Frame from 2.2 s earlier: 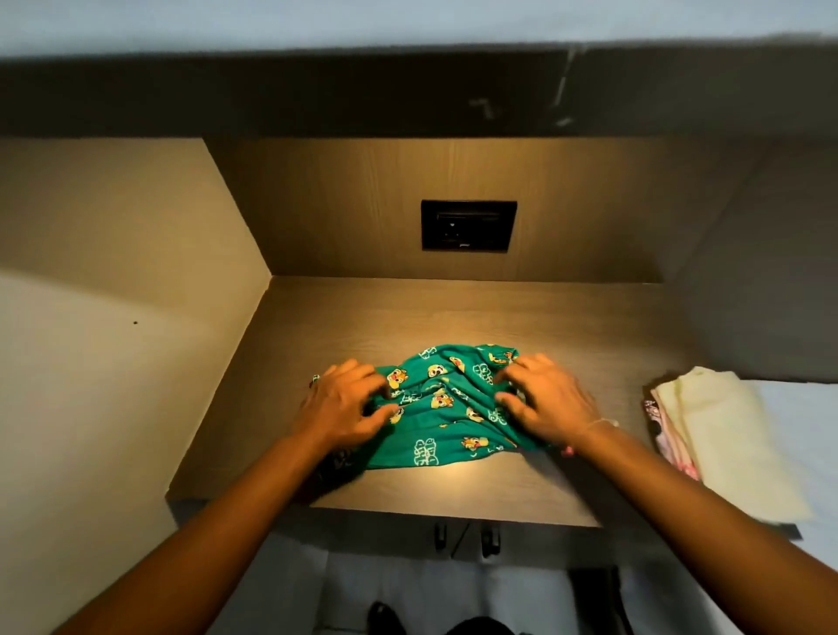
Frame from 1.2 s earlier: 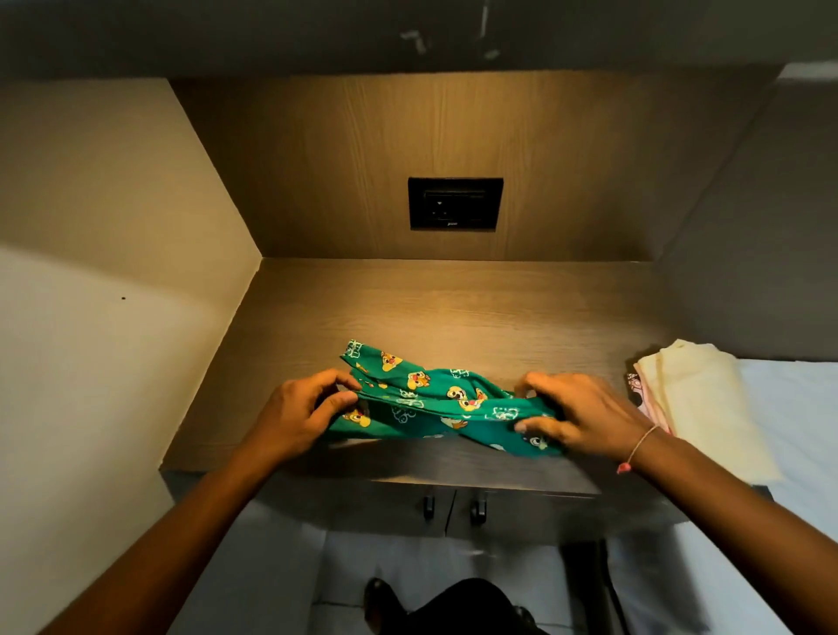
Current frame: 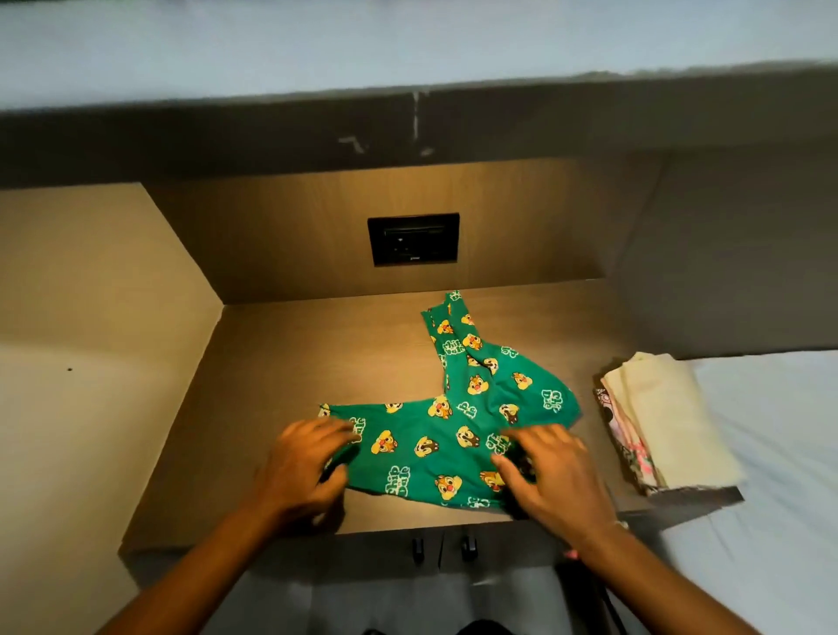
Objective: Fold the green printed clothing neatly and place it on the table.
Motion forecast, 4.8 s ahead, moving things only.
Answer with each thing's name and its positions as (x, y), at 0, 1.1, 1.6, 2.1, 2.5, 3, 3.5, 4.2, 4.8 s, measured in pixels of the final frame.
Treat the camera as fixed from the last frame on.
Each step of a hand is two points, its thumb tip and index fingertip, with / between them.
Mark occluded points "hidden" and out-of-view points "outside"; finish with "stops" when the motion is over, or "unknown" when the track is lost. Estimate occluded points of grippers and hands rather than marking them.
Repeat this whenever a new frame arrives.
green printed pants: (461, 419) (467, 433) (463, 420) (467, 420) (465, 451) (465, 414) (467, 409) (449, 410) (454, 440)
left hand: (347, 464)/(359, 436) (427, 362)/(421, 332) (436, 396)/(429, 357) (364, 539)/(364, 463) (326, 525)/(335, 515) (410, 336)/(400, 337) (463, 405)/(428, 367) (426, 402)/(417, 353) (417, 533)/(425, 507)
right hand: (493, 455)/(501, 434) (477, 341)/(479, 343) (499, 408)/(510, 374) (512, 529)/(509, 471) (536, 536)/(525, 522) (558, 428)/(564, 425) (518, 445)/(513, 406) (477, 507)/(475, 449) (500, 530)/(487, 504)

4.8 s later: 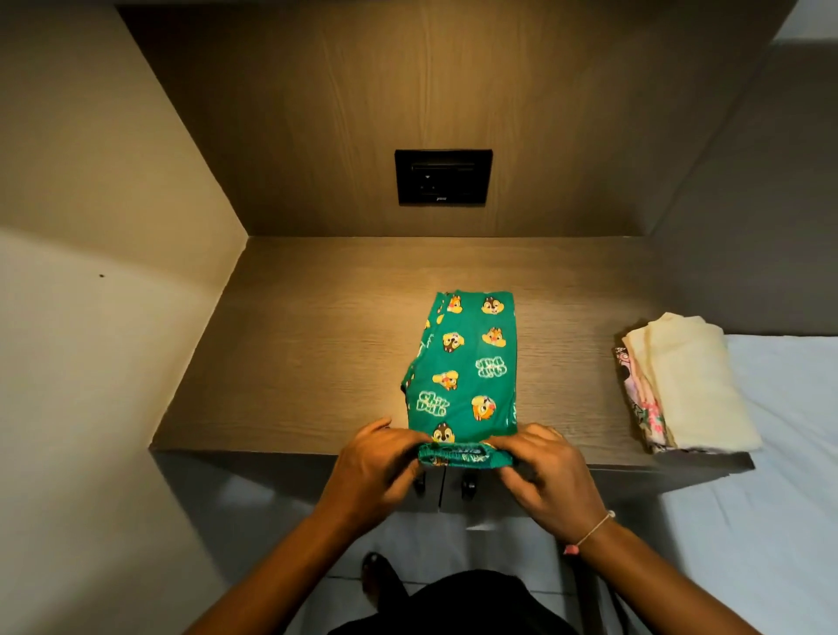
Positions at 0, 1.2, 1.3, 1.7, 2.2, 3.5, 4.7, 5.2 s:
green printed pants: (463, 380) (469, 362) (471, 360) (469, 357) (559, 351) (674, 376) (429, 353) (422, 350)
stack of folded cream and floral clothes: (686, 385) (686, 385) (686, 385) (686, 385) (686, 385) (664, 431) (427, 422) (422, 423)
left hand: (419, 460)/(429, 438) (454, 363)/(446, 324) (448, 357)/(425, 317) (453, 346)/(435, 339) (540, 348)/(522, 286) (667, 384)/(612, 347) (409, 366)/(382, 319) (407, 364)/(384, 317)
right hand: (499, 466)/(490, 442) (484, 365)/(488, 325) (491, 360)/(511, 320) (489, 359)/(505, 347) (596, 360)/(615, 324) (716, 378)/(728, 359) (446, 357)/(480, 322) (432, 354)/(461, 316)

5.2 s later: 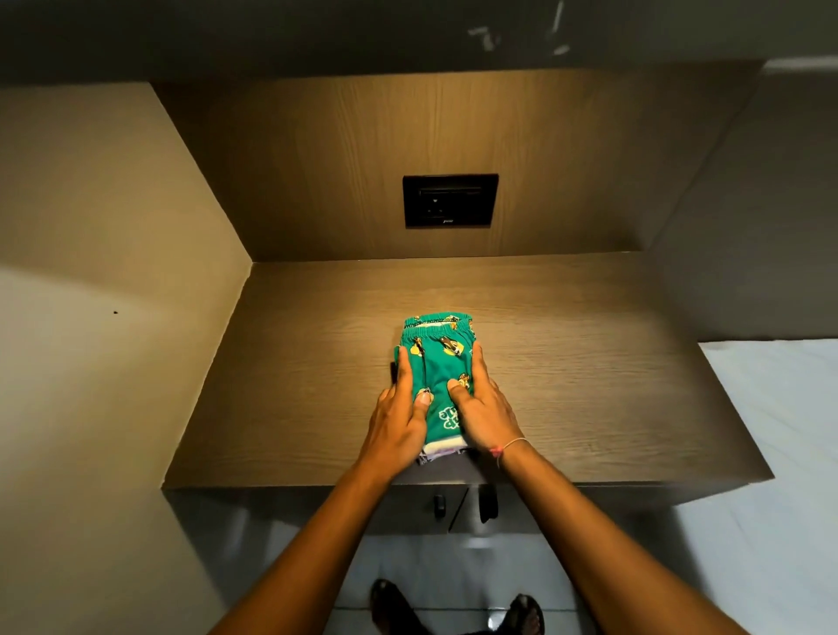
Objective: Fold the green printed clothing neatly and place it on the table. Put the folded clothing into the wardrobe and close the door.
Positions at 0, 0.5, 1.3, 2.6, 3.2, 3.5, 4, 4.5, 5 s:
green printed pants: (439, 373) (491, 364) hidden outside outside stops
stack of folded cream and floral clothes: (443, 448) (489, 461) hidden outside outside stops
left hand: (427, 388)/(401, 342) (464, 384)/(438, 316) unknown
right hand: (451, 377)/(476, 337) (512, 377)/(547, 303) unknown

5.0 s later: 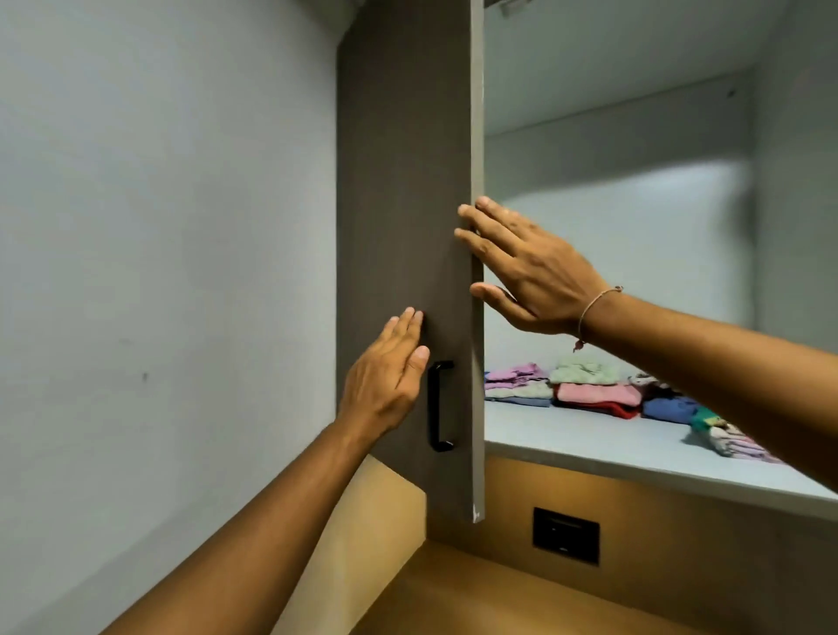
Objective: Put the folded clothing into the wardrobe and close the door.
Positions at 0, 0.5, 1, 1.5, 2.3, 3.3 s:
brown wardrobe door with black handle: (409, 249) (435, 247) (426, 256) (419, 239) stops
brown wardrobe door with black handle: outside outside outside outside outside (743, 238)
left hand: (419, 344)/(416, 307) (484, 352)/(464, 313) (476, 349)/(466, 311) (639, 310)/(635, 244) unknown
right hand: (473, 281)/(467, 228) (534, 296)/(537, 248) (549, 312)/(550, 266) outside unknown

